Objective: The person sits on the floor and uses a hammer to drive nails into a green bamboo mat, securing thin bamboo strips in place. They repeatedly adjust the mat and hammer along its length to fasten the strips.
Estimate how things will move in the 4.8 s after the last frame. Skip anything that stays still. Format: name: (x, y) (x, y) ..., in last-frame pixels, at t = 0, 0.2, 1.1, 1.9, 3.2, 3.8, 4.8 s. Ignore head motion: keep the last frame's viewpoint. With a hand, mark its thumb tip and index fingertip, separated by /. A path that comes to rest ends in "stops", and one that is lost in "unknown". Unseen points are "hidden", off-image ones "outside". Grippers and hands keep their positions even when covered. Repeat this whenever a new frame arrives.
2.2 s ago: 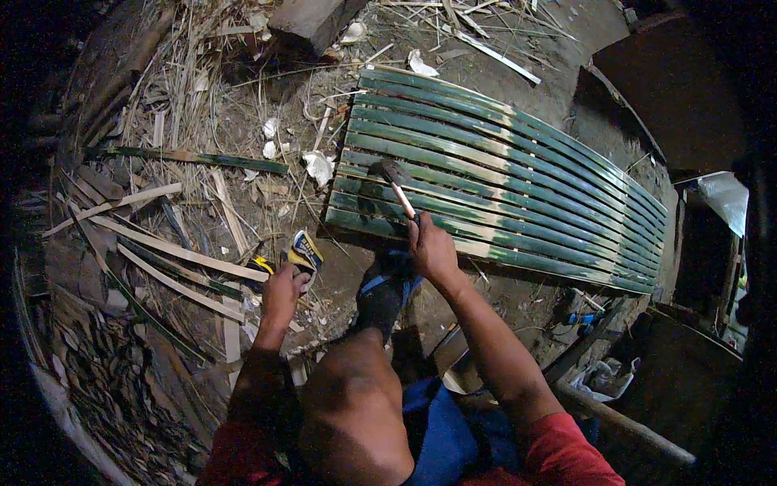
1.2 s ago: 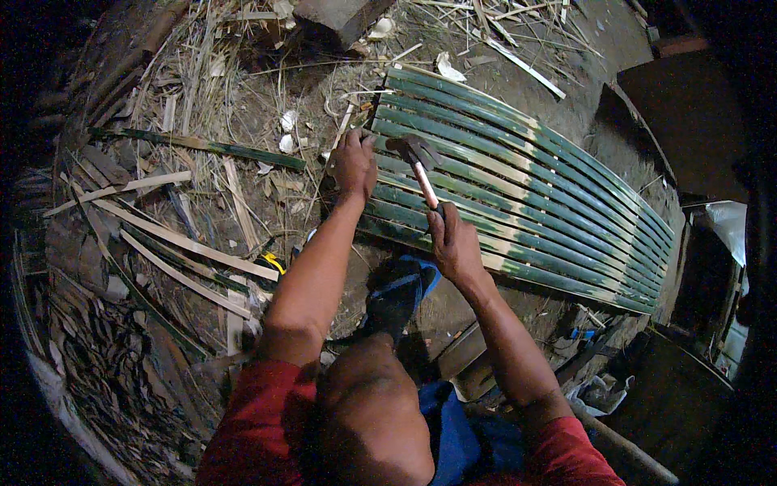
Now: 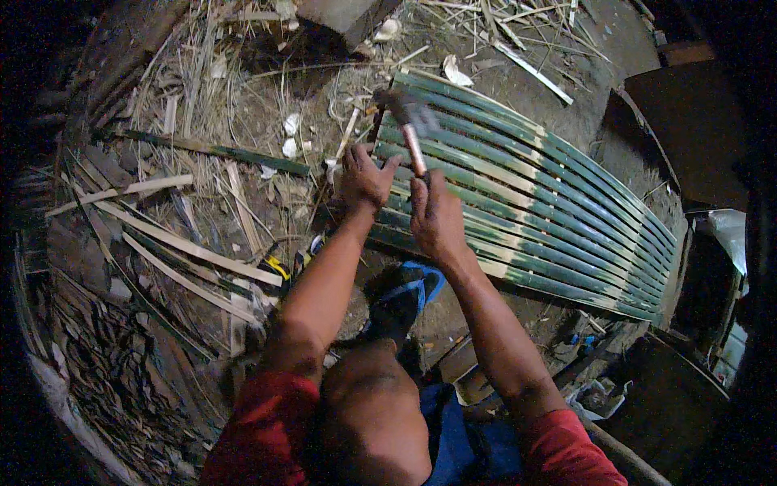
claw hammer: (412, 141) (408, 161) (419, 190) (420, 192) (416, 151) (435, 163) (434, 198)
left hand: (397, 159)/(368, 145) (397, 158)/(362, 136) (306, 271)/(300, 267) (369, 140)/(362, 135) (403, 144)/(369, 132) (311, 221)/(308, 209) (364, 135)/(358, 130)
right hand: (418, 190)/(422, 192) (421, 195)/(427, 197) (424, 222)/(438, 222) (426, 224)/(436, 225) (428, 181)/(434, 172) (444, 202)/(456, 201) (440, 230)/(450, 230)

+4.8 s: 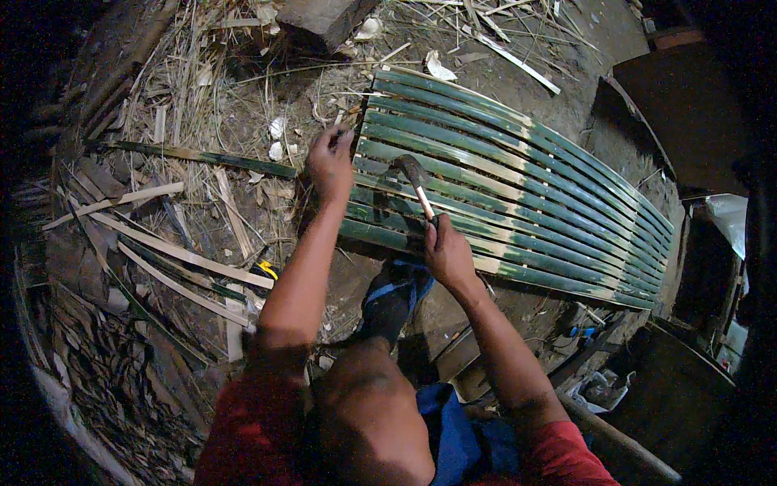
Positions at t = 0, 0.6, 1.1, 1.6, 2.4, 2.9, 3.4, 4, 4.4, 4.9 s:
claw hammer: (421, 194) (405, 129) (423, 114) (409, 98) (428, 168) (409, 173) (408, 173) (424, 106) (411, 107) (433, 134)
left hand: (348, 135)/(342, 130) (371, 119)/(363, 114) (393, 121)/(359, 117) (396, 121)/(355, 109) (235, 136)/(243, 131) (313, 276)/(308, 273) (308, 265)/(304, 257) (371, 98)/(369, 97) (385, 105)/(370, 97) (401, 110)/(363, 103)
right hand: (429, 226)/(439, 226) (414, 159)/(423, 160) (433, 150)/(443, 154) (419, 142)/(433, 136) (432, 198)/(440, 202) (419, 204)/(431, 204) (419, 203)/(431, 205) (434, 152)/(438, 150) (421, 146)/(431, 149) (437, 164)/(443, 165)

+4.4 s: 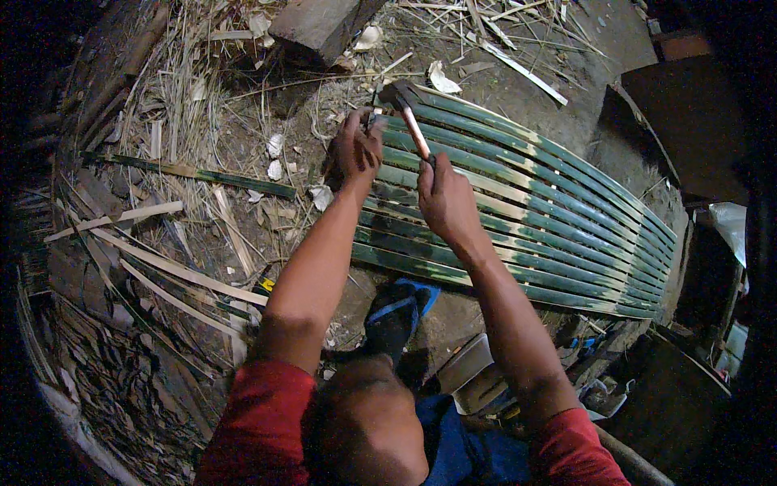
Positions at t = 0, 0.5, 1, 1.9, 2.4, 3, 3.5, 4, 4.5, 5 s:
claw hammer: (413, 126) (436, 154) (425, 101) (419, 178) (422, 177) (406, 110) (407, 93) (418, 112) (418, 198) (410, 197)
left hand: (386, 122)/(371, 113) (403, 126)/(363, 119) (403, 127)/(361, 121) (309, 289)/(302, 283) (342, 172)/(336, 162) (379, 103)/(372, 98) (369, 103)/(362, 93) (365, 105)/(356, 90) (299, 293)/(294, 293) (310, 298)/(303, 296)
right hand: (424, 167)/(434, 170) (440, 186)/(447, 186) (425, 152)/(437, 143) (426, 214)/(438, 213) (429, 212)/(438, 213) (417, 146)/(430, 144) (425, 130)/(440, 126) (420, 136)/(435, 136) (426, 233)/(435, 232) (419, 233)/(431, 230)

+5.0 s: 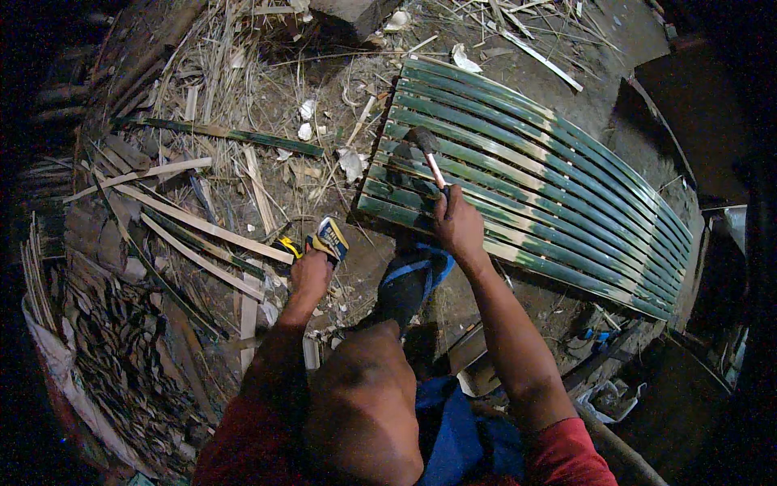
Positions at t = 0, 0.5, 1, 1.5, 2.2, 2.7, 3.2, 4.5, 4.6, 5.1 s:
claw hammer: (432, 163) (435, 162) (459, 50) (457, 55) (457, 52) (374, 255) (240, 369) (209, 402) (210, 399) (207, 395)
long wide green bamboo strip: hidden hidden hidden hidden hidden hidden hidden (272, 342) (275, 336) (260, 359)
flat brown wooden stick: hidden hidden hidden hidden hidden (286, 315) (286, 315) (286, 315) (284, 313) (250, 352)
left hand: (327, 263)/(320, 261) (341, 191)/(336, 187) (407, 66)/(404, 63) (436, 73)/(399, 63) (427, 76)/(391, 59) (251, 278)/(250, 268) (327, 356)/(319, 353) (286, 338)/(267, 328) (284, 329)/(267, 314) (249, 368)/(245, 355)
right hand: (439, 197)/(451, 197) (443, 196)/(453, 197) (464, 98)/(473, 98) (462, 95)/(472, 100) (460, 85)/(471, 90) (416, 254)/(426, 242) (294, 335)/(293, 314) (250, 379)/(242, 363) (254, 379)/(245, 361) (243, 372)/(235, 352)

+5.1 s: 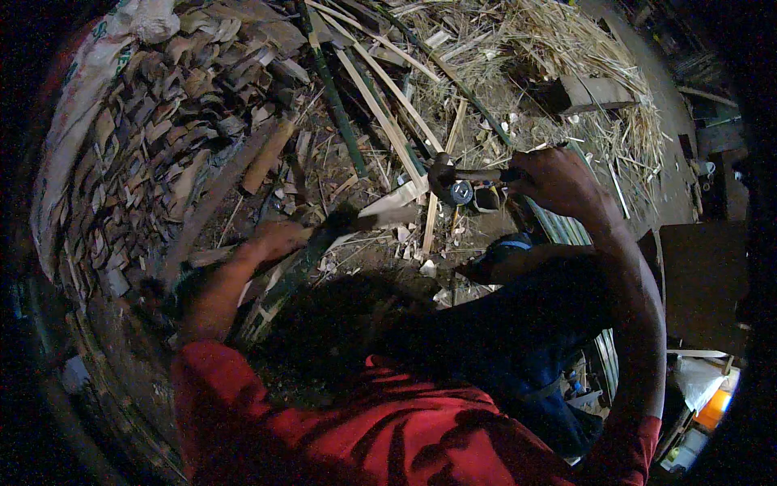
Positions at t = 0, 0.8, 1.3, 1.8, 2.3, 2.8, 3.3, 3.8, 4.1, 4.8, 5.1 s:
claw hammer: (476, 175) (505, 170) (576, 191) (591, 299) (558, 348) (552, 352) (546, 355) stops
green slatted bamboo mat: (575, 237) (575, 237) (575, 237) (575, 237) (575, 237) (575, 237) (575, 237) (575, 237) (575, 237) (589, 271) (589, 276)
long wide green bamboo strip: (318, 245) (318, 245) (339, 252) (458, 146) (608, 159) (602, 202) (617, 256) (603, 229) (576, 210) (607, 223) (637, 235)
flat brown wooden stick: (303, 234) (253, 226) (253, 226) (253, 226) hidden hidden hidden hidden hidden hidden hidden
left hand: (298, 245)/(303, 231) (302, 283)/(298, 265) (324, 282)/(322, 254) (445, 173)/(443, 170) (599, 173)/(602, 154) (619, 228)/(634, 231) (587, 243)/(596, 246) (561, 176)/(561, 170) (469, 132)/(474, 121) (613, 234)/(615, 226) (620, 246)/(616, 235)
right hand: (518, 186)/(521, 172) (544, 186)/(546, 173) (585, 216)/(589, 207) (588, 306)/(591, 302) (550, 357)/(554, 355) (613, 294)/(631, 286) (616, 299)/(624, 290) (607, 285)/(617, 277) (589, 262)/(600, 249) (615, 272)/(626, 259) (640, 288)/(646, 284)

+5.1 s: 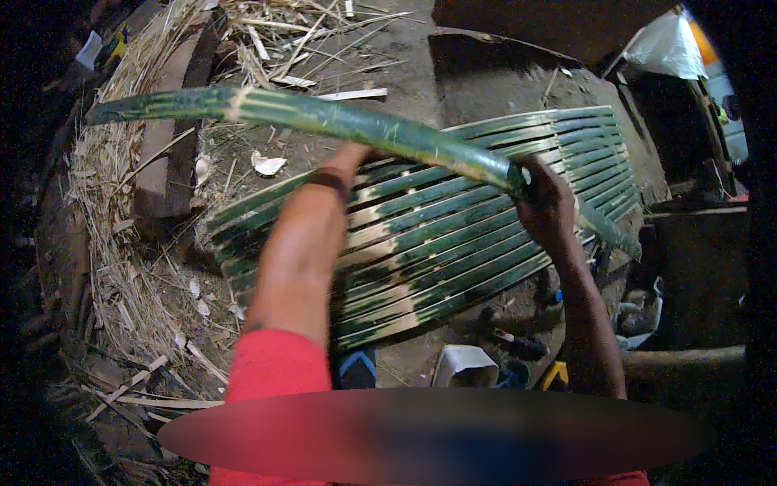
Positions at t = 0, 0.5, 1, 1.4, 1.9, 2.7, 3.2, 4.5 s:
green slatted bamboo mat: (443, 225) (436, 310) (370, 347) (411, 357) (446, 346) (498, 351) (475, 350) (566, 269)
long wide green bamboo strip: (407, 139) (438, 166) (357, 281) (374, 283) (392, 259) (445, 274) (429, 270) (570, 221)
left hand: (418, 156)/(401, 140) (341, 313)/(327, 234) (198, 310)/(172, 266) (233, 356)/(233, 348) (449, 374)/(450, 370) (435, 388)/(430, 385) (425, 376)/(422, 374) (637, 216)/(627, 194)
right hand: (512, 182)/(514, 162) (609, 235)/(633, 200) (513, 283)/(524, 253) (508, 264)/(512, 243) (484, 246)/(502, 214) (498, 256)/(504, 233) (497, 256)/(504, 238) (491, 288)/(470, 245)

